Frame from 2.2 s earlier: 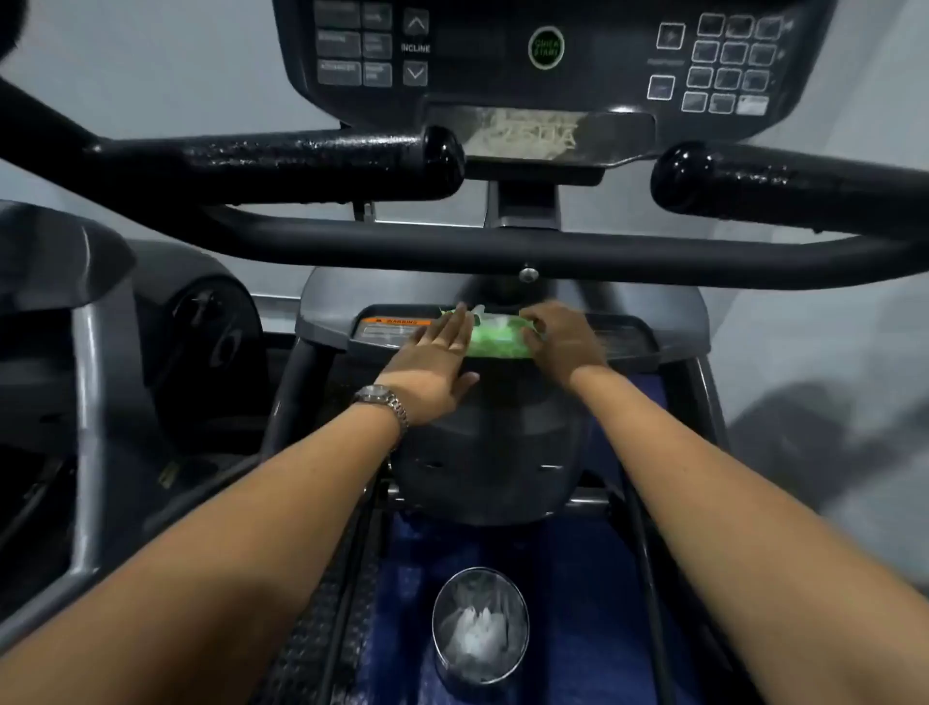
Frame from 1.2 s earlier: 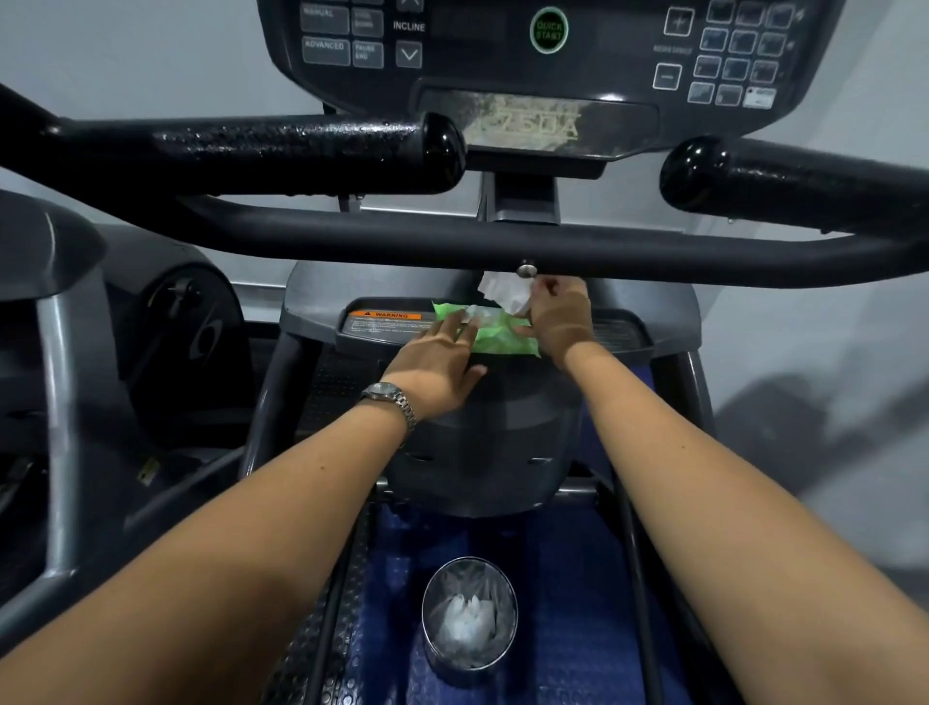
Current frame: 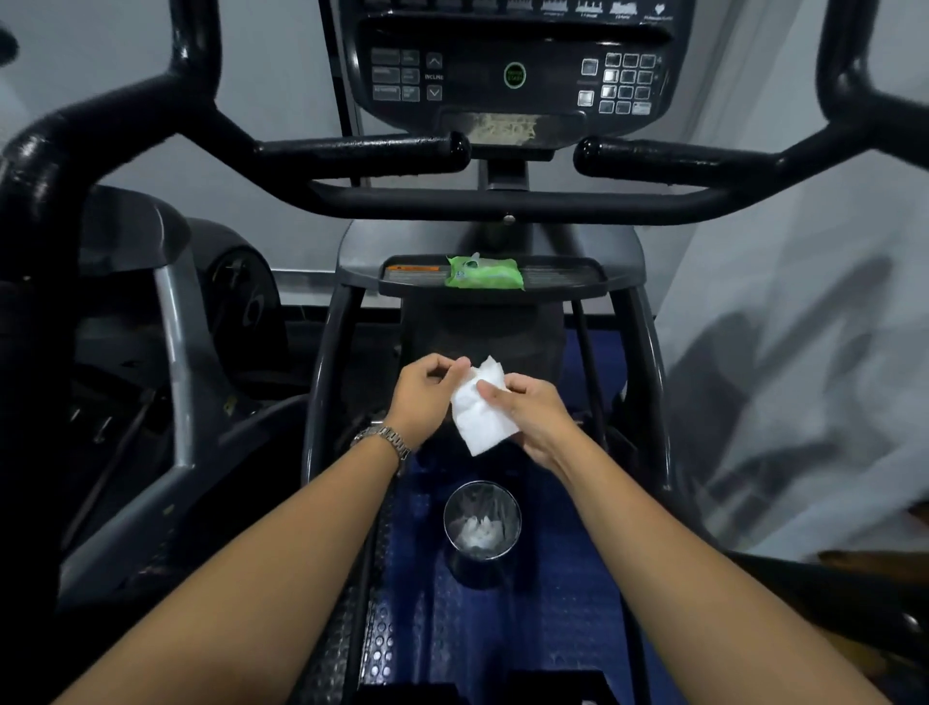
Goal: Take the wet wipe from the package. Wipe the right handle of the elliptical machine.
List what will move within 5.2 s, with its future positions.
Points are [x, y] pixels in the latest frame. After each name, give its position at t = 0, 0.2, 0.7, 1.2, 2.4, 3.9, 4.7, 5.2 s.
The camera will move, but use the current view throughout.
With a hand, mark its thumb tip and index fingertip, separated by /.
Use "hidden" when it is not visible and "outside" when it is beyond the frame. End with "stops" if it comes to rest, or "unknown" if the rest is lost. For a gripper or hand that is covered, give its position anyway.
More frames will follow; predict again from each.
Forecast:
white wet wipe: [482, 408] [487, 433] [519, 539] [634, 615] outside hidden hidden hidden
left hand: [466, 362]/[467, 376] [480, 406]/[475, 430] [519, 478]/[502, 488] [573, 529]/[580, 525] outside unknown
right hand: [477, 387]/[478, 391] [484, 408]/[486, 412] [499, 475]/[500, 482] [632, 538]/[615, 550] outside outside outside outside

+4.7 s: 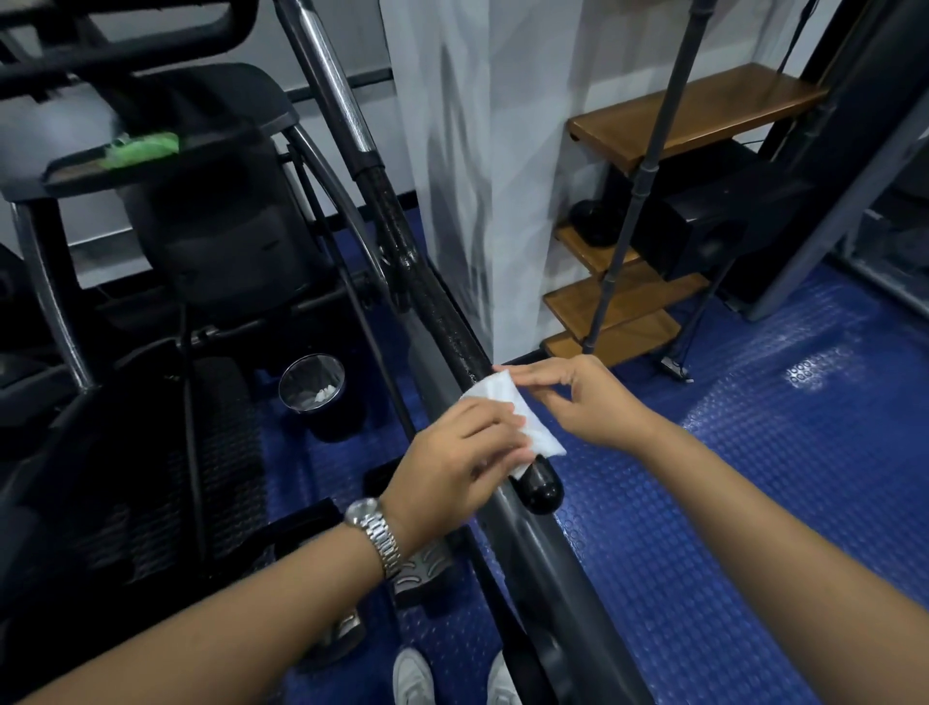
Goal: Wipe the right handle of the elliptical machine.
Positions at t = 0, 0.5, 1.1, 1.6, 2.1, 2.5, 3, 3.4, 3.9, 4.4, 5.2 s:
white wet wipe: [517, 419] [534, 444] [491, 443] [490, 429] [470, 383] [464, 358] [468, 368] [463, 368] [442, 343] [454, 362] [451, 356]
left hand: [529, 449]/[522, 439] [555, 478]/[549, 470] [435, 399]/[438, 390] [396, 347]/[435, 300] [398, 346]/[436, 298] [395, 344]/[436, 299] [381, 332]/[413, 279] [380, 329]/[406, 276] [377, 323]/[407, 275] stops
right hand: [532, 390]/[496, 375] [534, 392]/[499, 375] [477, 450]/[471, 420] [501, 428]/[496, 427] [468, 391]/[464, 380] [467, 363]/[462, 348] [467, 366]/[465, 355] [466, 373]/[463, 365] [449, 348]/[442, 345] [452, 382]/[445, 388] [451, 375]/[439, 376]

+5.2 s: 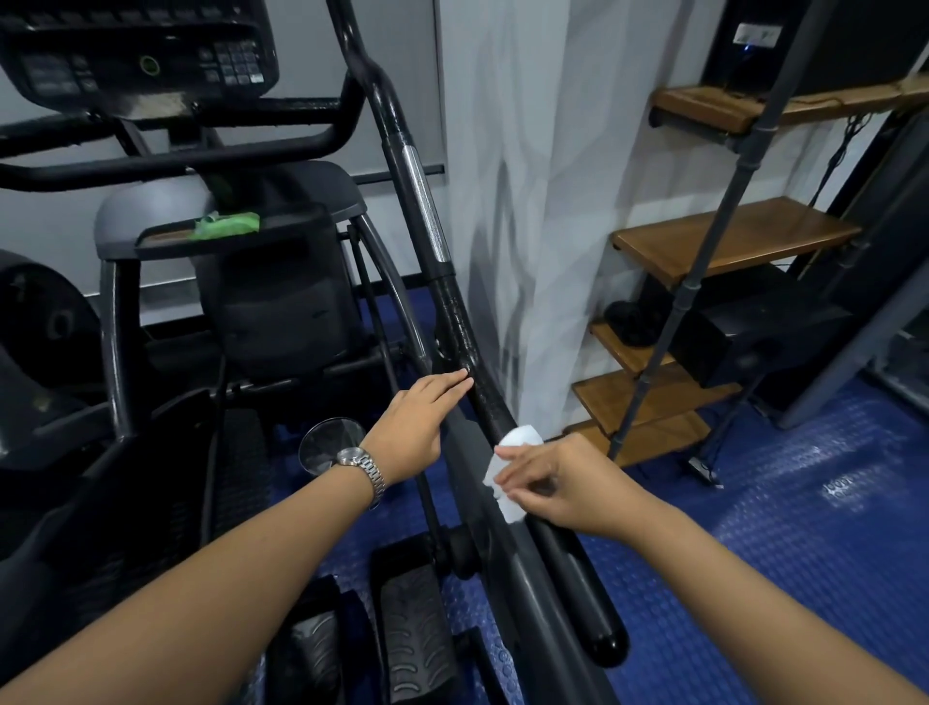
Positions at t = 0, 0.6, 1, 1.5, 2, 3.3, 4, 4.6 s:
white wet wipe: [511, 470] [490, 416] [489, 407] [482, 386] [488, 414] [474, 391] [467, 390] [471, 372]
left hand: [429, 421]/[469, 374] [416, 393]/[436, 352] [413, 364]/[439, 314] [404, 360]/[437, 315] [406, 358]/[438, 312] [409, 357]/[440, 307] [394, 338]/[431, 285] [393, 299]/[422, 244]
right hand: [509, 490]/[497, 488] [494, 433]/[487, 415] [497, 415]/[490, 391] [494, 388]/[492, 422] [501, 432]/[485, 414] [464, 394]/[477, 418] [466, 388]/[459, 394] [480, 367]/[473, 386]

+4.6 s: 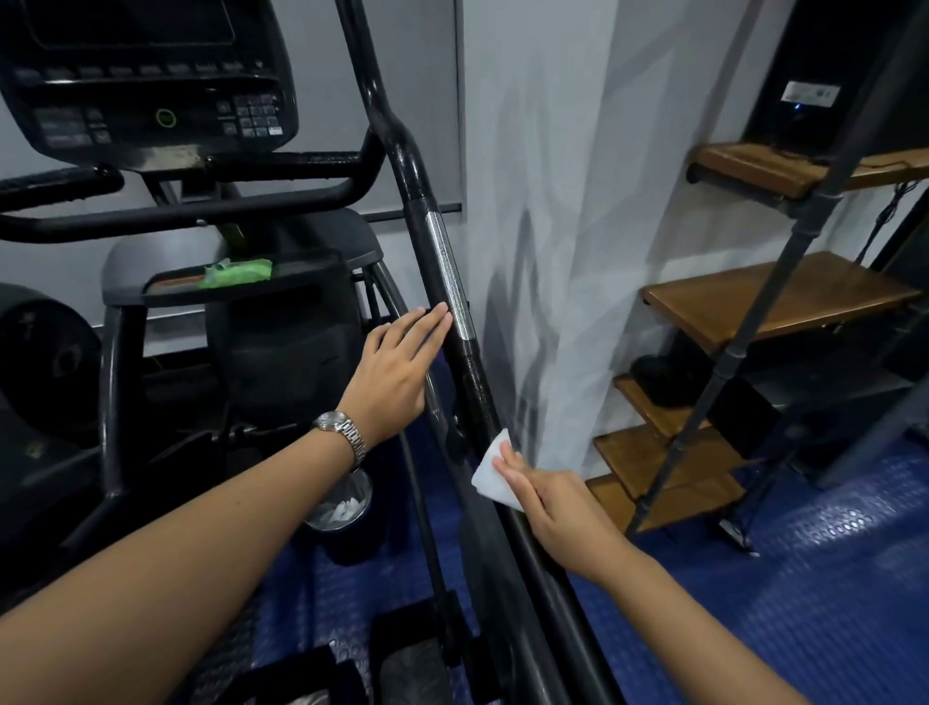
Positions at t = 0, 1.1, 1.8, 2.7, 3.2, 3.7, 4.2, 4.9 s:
white wet wipe: [496, 472] [499, 445] [488, 414] [476, 380] [481, 396] [475, 387] [485, 464] [488, 448]
right hand: [508, 470]/[497, 486] [506, 435]/[522, 487] [505, 437]/[482, 400] [488, 413]/[454, 391] [490, 441]/[478, 448] [490, 435]/[473, 446] [506, 504]/[496, 525] [512, 484]/[480, 502]

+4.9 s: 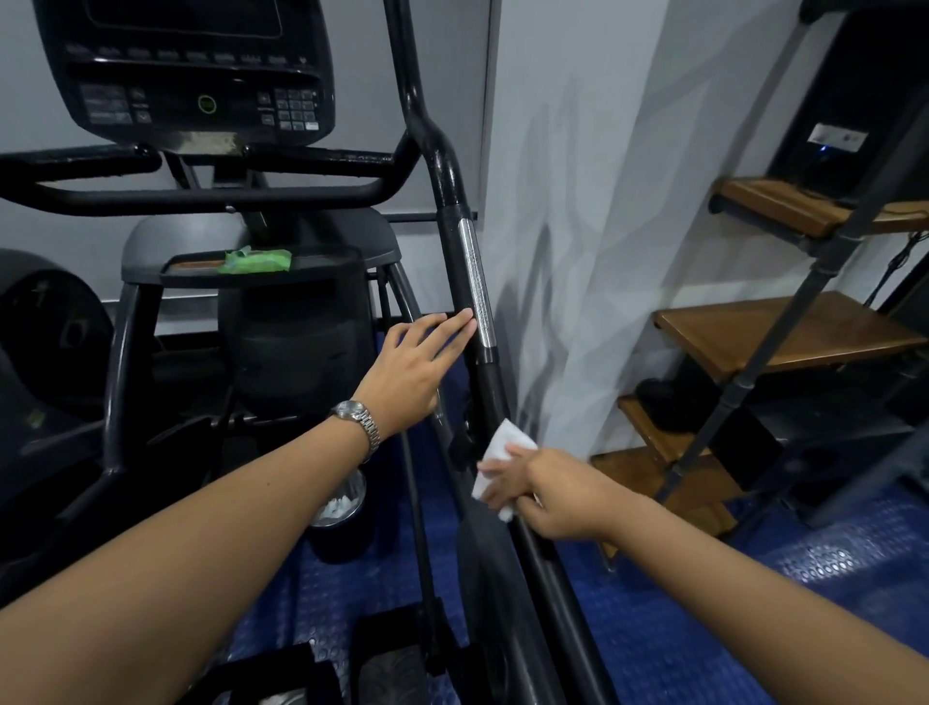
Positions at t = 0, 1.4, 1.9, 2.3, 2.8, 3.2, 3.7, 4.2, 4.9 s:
white wet wipe: [502, 458] [490, 371] [484, 336] [477, 337] [475, 319] [472, 290] [468, 305] [463, 272] [458, 256]
left hand: [421, 384]/[466, 328] [409, 240]/[441, 185] [413, 220]/[439, 178] [413, 226]/[439, 179] [413, 223]/[441, 180] stops
right hand: [524, 495]/[490, 511] [485, 392]/[500, 336] [488, 350]/[494, 318] [478, 361]/[473, 327] [468, 340]/[462, 328] [451, 325]/[451, 334] [457, 348]/[455, 351] [462, 301]/[450, 298] [453, 286]/[449, 296]

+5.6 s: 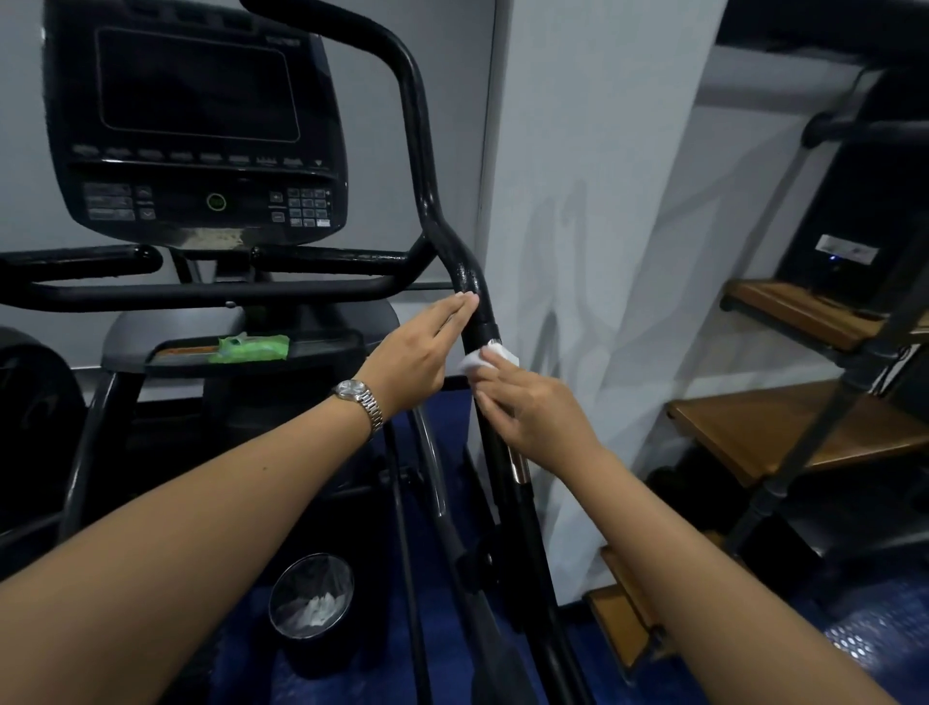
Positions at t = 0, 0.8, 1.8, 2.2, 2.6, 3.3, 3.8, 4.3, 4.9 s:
white wet wipe: [488, 359] [482, 325] [492, 344] [496, 338] [484, 325] [488, 318] [485, 325] [471, 301] [465, 292]
left hand: [432, 342]/[464, 297] [432, 340]/[464, 295] [397, 335]/[450, 278] [447, 248]/[456, 225] [447, 259]/[454, 233] [426, 266]/[454, 235] [422, 265]/[453, 231] stops
right hand: [482, 390]/[473, 392] [477, 352]/[470, 326] [500, 347]/[499, 327] [482, 337]/[493, 317] [489, 325]/[475, 330] [499, 319]/[475, 333] [493, 342]/[485, 310] [459, 332]/[450, 339] [465, 318]/[451, 310]

